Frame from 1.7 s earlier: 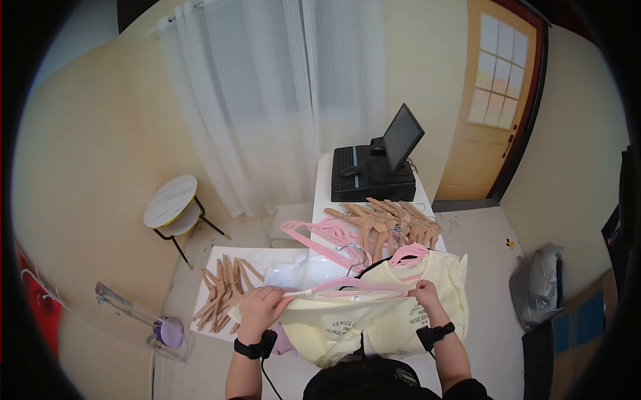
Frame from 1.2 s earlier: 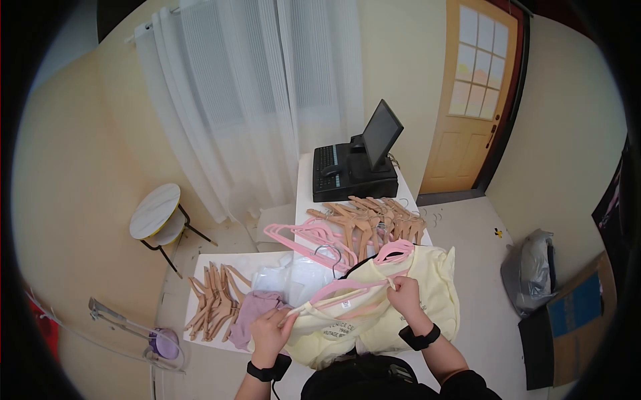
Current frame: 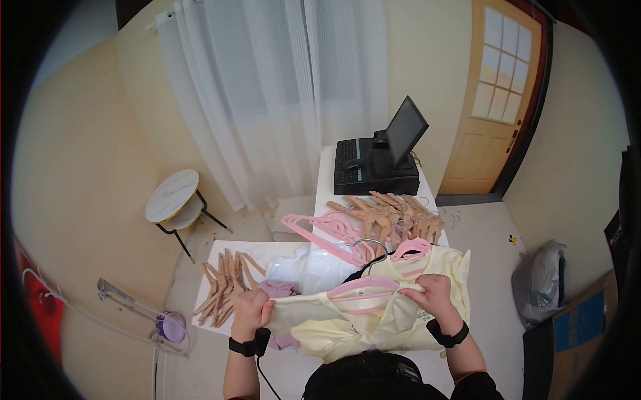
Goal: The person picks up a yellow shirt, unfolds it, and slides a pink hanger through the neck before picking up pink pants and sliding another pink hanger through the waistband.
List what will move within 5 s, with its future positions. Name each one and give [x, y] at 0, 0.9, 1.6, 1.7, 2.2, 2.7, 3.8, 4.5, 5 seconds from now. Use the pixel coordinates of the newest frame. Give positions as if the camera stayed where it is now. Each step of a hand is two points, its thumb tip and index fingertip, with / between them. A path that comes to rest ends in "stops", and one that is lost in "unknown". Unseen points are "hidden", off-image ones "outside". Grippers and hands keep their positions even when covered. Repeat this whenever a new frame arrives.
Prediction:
pale yellow printed T-shirt: [346, 326] [348, 327] [414, 310] [413, 309] [397, 217] [438, 280] [441, 298] [421, 284] [408, 294]
pink plastic hanger: [363, 284] [355, 283] [288, 270] [288, 273] [204, 152] [336, 211] [419, 249] [407, 250] [409, 253]
left hand: [273, 299]/[264, 304] [307, 305]/[294, 295] [246, 289]/[235, 294] [250, 292]/[237, 297] [197, 233]/[213, 241] [308, 248]/[304, 263] [391, 270]/[387, 268] [379, 268]/[373, 258] [381, 268]/[373, 253]
right hand: [400, 293]/[425, 293] [398, 292]/[422, 290] [442, 276]/[453, 272] [437, 274]/[445, 270] [364, 332]/[346, 307] [446, 353]/[445, 346] [446, 319]/[463, 326] [420, 268]/[424, 254] [418, 270]/[422, 255]

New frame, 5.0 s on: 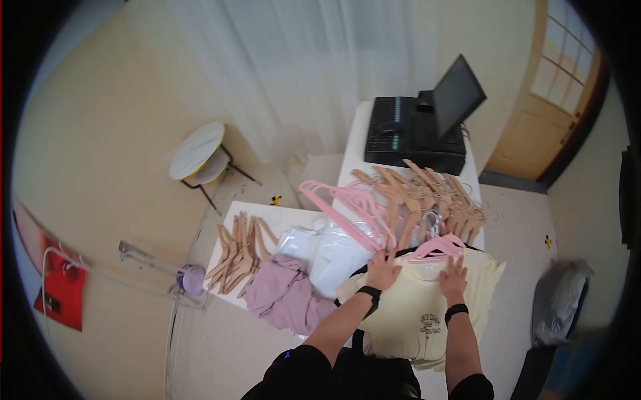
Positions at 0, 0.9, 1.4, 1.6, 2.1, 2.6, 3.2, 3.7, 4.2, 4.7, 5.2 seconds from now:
pink pants: [283, 295] [275, 295] [304, 302] [330, 304] [398, 293] [373, 306] [366, 308] [347, 320] [336, 310] [332, 307] [315, 310]
left hand: [399, 267]/[393, 248] [297, 295]/[292, 297] [319, 325]/[318, 309] [300, 329]/[290, 296] [303, 309]/[307, 298] [291, 313]/[290, 304] [341, 323]/[341, 311] [262, 277]/[266, 275] [328, 335]/[314, 305] [336, 341]/[318, 307] [327, 317]/[332, 307]
right hand: [442, 274]/[451, 257] [381, 323]/[386, 300] [334, 314]/[343, 291] [351, 297]/[364, 280] [462, 291]/[464, 279] [397, 335]/[397, 324] [416, 311]/[430, 308] [426, 294]/[423, 292] [397, 300]/[409, 281] [369, 294]/[369, 283] [337, 317]/[336, 292]

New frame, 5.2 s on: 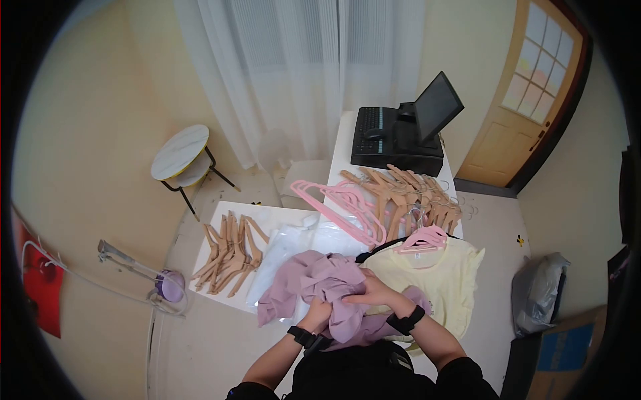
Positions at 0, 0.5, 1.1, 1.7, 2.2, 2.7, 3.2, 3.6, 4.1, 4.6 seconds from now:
pink pants: [325, 290] [330, 298] [330, 291] [321, 298] [321, 291] [348, 261] [273, 183] [222, 197] [189, 213] [267, 287]
left hand: [338, 296]/[341, 286] [312, 293]/[317, 284] [343, 305]/[331, 279] [275, 246]/[282, 237] [278, 244]/[282, 216] [298, 239]/[301, 234] [124, 166]/[119, 129] [116, 125]/[69, 100] [73, 121]/[74, 84] [196, 257]/[203, 248]
right hand: [348, 294]/[345, 271] [355, 280]/[346, 272] [363, 265]/[356, 264] [369, 284]/[365, 275] [366, 263]/[370, 253] [416, 185]/[413, 170] [465, 82]/[455, 55] [459, 57]/outside [296, 110]/[294, 48] [356, 225]/[359, 228]

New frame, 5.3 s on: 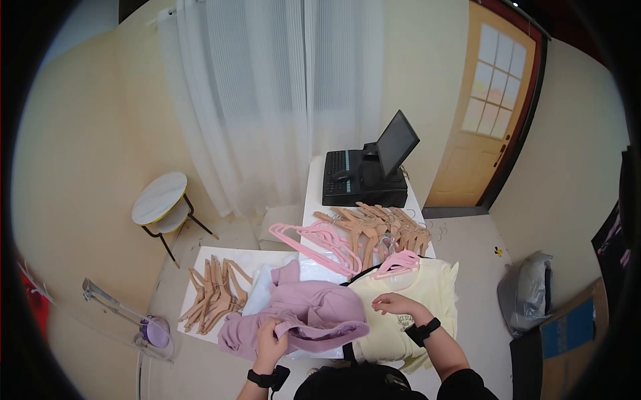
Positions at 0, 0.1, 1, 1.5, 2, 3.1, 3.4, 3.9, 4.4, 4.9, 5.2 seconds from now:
pink pants: [306, 315] [307, 314] [305, 307] [297, 304] [282, 306] [290, 321] [290, 310] [308, 321] [303, 325] [306, 333] [266, 292]
pink plastic hanger: [320, 245] [320, 245] [314, 239] [321, 210] [332, 293] [347, 270] [356, 249] [319, 287] [321, 300] [272, 305] [125, 269]
left hand: [284, 327]/[282, 326] [287, 331]/[286, 328] [287, 345]/[285, 335] [273, 325]/[270, 320] [253, 291]/[250, 289] [283, 279]/[264, 280] [278, 271]/[258, 271] [254, 307]/[235, 315] [260, 310]/[242, 312] [237, 312]/[222, 316] [128, 292]/[135, 308]
right hand: [374, 306]/[373, 307] [382, 289]/[382, 290] [351, 258]/[352, 255] [363, 239]/[362, 239] [435, 296]/[434, 295] [408, 303]/[428, 293] [324, 313]/[332, 295] [398, 275]/[403, 271] [363, 303]/[371, 286] [348, 312]/[368, 284] [312, 316]/[334, 261]

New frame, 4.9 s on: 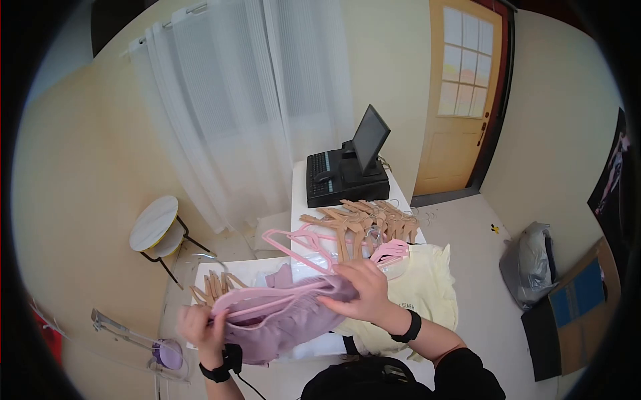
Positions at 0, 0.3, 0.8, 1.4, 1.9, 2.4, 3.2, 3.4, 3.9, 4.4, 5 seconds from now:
pink pants: [280, 320] [247, 286] [261, 260] [419, 270] [406, 289] [401, 284] stops
pink plastic hanger: [250, 298] [128, 285] [111, 218] [339, 205] [381, 242] [386, 254] [381, 261] [385, 263] [386, 264] [388, 265] [397, 268]
left hand: [225, 310]/[212, 315] [128, 300]/[135, 314] [122, 251]/[131, 249] [320, 227]/[316, 237] [369, 251]/[361, 252] [372, 268]/[369, 265] [373, 268]/[369, 261] [379, 269]/[373, 262] [382, 267]/[375, 261] [382, 269]/[379, 264] [387, 273]/[384, 266]
right hand: [324, 300]/[337, 271] [296, 310]/[310, 255] [363, 344]/[352, 330] [481, 351]/[478, 344] [473, 321]/[478, 320] [413, 259]/[419, 242] [393, 261]/[393, 253] [396, 262]/[397, 254] [395, 264]/[394, 253] [395, 265]/[391, 252] [410, 249]/[412, 245]

